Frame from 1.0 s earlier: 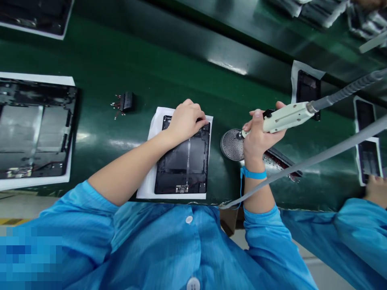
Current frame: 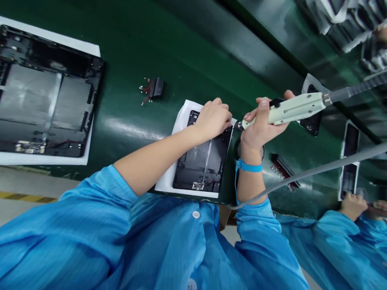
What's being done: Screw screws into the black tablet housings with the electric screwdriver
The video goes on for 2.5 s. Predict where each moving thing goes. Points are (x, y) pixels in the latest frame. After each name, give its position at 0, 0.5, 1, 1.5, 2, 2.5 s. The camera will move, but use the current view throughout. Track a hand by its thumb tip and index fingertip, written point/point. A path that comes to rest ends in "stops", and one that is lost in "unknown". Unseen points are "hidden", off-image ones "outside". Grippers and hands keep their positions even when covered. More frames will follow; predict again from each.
pale green electric screwdriver: (290, 110) (286, 109) (324, 132) (313, 137) (311, 138) (309, 137)
right hand: (267, 102)/(285, 95) (262, 103)/(282, 91) (290, 119)/(316, 107) (294, 124)/(308, 122) (291, 125)/(304, 124) (290, 126)/(302, 123)

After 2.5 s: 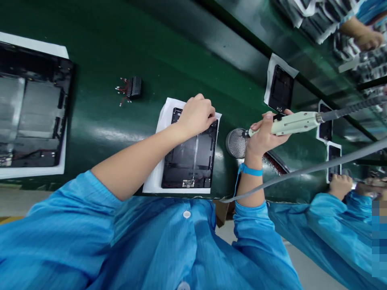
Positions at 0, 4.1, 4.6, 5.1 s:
left hand: (216, 117)/(214, 117) (221, 140)/(216, 141) (220, 137)/(216, 138) (217, 131)/(215, 134)

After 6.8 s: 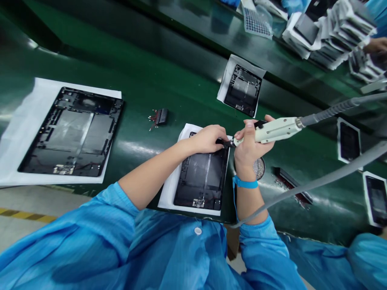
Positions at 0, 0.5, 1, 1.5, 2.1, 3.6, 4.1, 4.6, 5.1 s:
pale green electric screwdriver: (273, 130) (280, 133) (276, 133) (272, 132) (260, 130) (272, 147) (275, 153) (297, 146) (278, 140)
black tablet housing: (203, 172) (203, 172) (203, 172) (203, 172) (203, 172) (213, 186) (227, 205) (222, 194) (219, 185)
white protective sheet: (197, 170) (197, 170) (197, 170) (197, 170) (197, 170) (212, 187) (225, 207) (218, 194) (215, 185)
left hand: (221, 144)/(228, 145) (223, 147)/(225, 148) (222, 148)/(223, 150) (216, 142)/(230, 142) (215, 141)/(228, 142) (180, 161)/(173, 158) (200, 186)/(190, 168) (190, 171)/(176, 177) (192, 176)/(179, 180)
right hand: (249, 121)/(263, 119) (257, 121)/(270, 120) (253, 121)/(266, 119) (250, 121)/(263, 120) (239, 122)/(252, 118) (257, 147)/(257, 139) (252, 155)/(256, 142) (273, 145)/(270, 136) (249, 134)/(250, 135)

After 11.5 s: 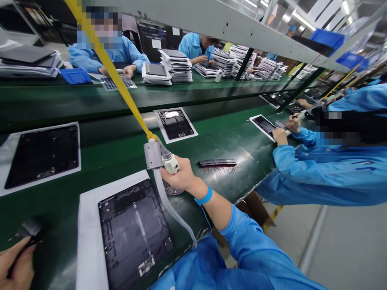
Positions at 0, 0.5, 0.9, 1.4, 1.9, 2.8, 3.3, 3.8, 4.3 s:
pale green electric screwdriver: (170, 163) (170, 164) (175, 164) (182, 159) (184, 158) (186, 147) (182, 148) (156, 157) (156, 156)
right hand: (157, 171)/(164, 170) (158, 171)/(165, 170) (159, 171)/(163, 169) (165, 170)/(172, 166) (166, 169)/(169, 161) (172, 151)/(176, 136) (169, 149)/(175, 141) (141, 163)/(145, 151) (140, 164)/(145, 148)

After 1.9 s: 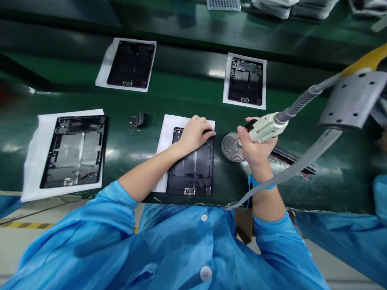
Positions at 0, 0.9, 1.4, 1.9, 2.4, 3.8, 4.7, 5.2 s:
pale green electric screwdriver: (265, 128) (279, 116) (276, 114) (245, 109) (245, 109) (270, 114) (257, 108) (256, 110)
left hand: (213, 131)/(211, 134) (215, 131)/(213, 134) (216, 130)/(213, 133) (216, 130)/(215, 133) (218, 130)/(215, 132) (216, 130)/(216, 132) (217, 138)/(219, 137) (216, 137)/(218, 138)
right hand: (237, 128)/(244, 122) (258, 112)/(271, 96) (257, 108)/(268, 101) (224, 109)/(233, 97) (222, 109)/(233, 93) (251, 106)/(263, 102) (233, 101)/(244, 89) (233, 101)/(244, 93)

